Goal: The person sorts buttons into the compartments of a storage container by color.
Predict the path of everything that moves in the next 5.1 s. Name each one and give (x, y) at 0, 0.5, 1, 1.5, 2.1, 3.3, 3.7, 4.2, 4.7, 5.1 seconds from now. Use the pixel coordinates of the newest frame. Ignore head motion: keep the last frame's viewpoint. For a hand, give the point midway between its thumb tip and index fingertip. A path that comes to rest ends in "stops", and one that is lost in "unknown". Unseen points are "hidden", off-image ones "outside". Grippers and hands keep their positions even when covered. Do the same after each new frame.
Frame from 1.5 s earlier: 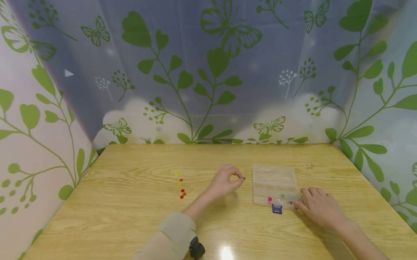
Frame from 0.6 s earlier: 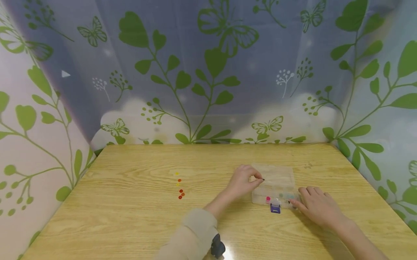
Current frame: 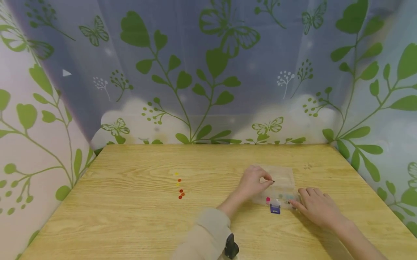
dark green button: (274, 181) (281, 188) (281, 190) (280, 191) (279, 196) stops
left hand: (269, 179) (277, 186) (275, 188) (276, 187) (266, 177) (218, 164) (202, 163) (183, 161) (177, 164) (178, 166)

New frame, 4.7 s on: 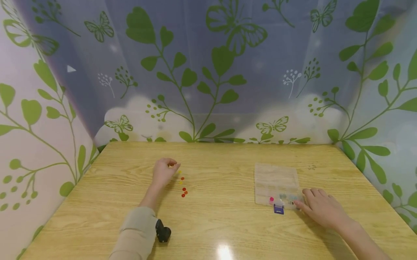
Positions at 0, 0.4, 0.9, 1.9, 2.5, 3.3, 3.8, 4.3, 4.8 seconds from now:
yellow button: (180, 172) (180, 172) (180, 172) (180, 172) (181, 172) (187, 170) (201, 172) (218, 170) (228, 172)
left hand: (180, 162) (181, 164) (182, 166) (182, 169) (182, 170) (188, 167) (201, 168) (217, 169) (227, 170)

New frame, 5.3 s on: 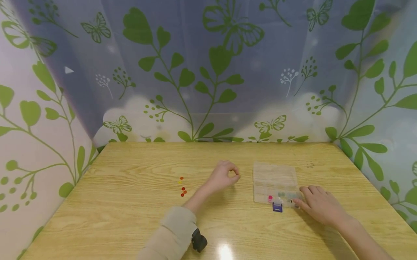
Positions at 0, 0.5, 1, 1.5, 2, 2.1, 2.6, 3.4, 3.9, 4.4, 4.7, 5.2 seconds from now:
yellow button: (240, 176) (253, 183) (262, 190) (261, 193) (259, 196) stops
left hand: (238, 174) (250, 181) (258, 188) (258, 190) (255, 183) (253, 181) (236, 174) (210, 169) (195, 168) (185, 170) (182, 173) (183, 175)

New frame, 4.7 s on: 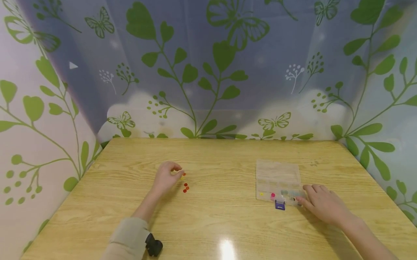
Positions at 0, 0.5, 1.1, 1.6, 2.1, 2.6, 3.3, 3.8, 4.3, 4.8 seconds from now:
yellow button: (182, 178) (182, 178) (182, 178) (182, 178) (183, 178) (183, 178) (183, 180) (185, 174) (196, 171) (210, 169)
left hand: (184, 169) (185, 171) (184, 174) (184, 175) (185, 176) (184, 177) (183, 179) (186, 172) (197, 168) (210, 166)

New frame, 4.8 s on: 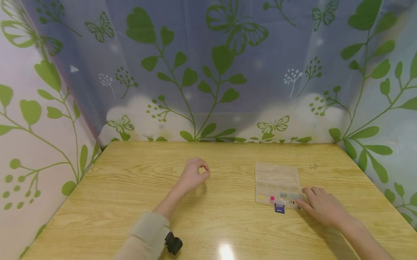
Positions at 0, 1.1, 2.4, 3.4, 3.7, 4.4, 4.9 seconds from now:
yellow button: (209, 173) (240, 178) (263, 193) (264, 195) (260, 197) stops
left hand: (209, 170) (238, 177) (259, 190) (260, 192) (257, 189) (244, 182) (228, 176)

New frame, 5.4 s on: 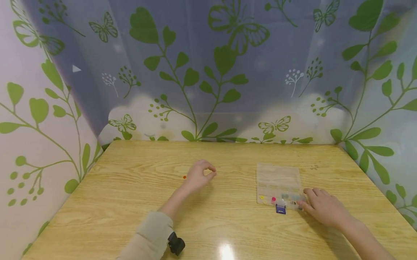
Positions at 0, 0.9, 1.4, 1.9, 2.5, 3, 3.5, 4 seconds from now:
left hand: (216, 171) (193, 167) (187, 168) (187, 170) (187, 172) stops

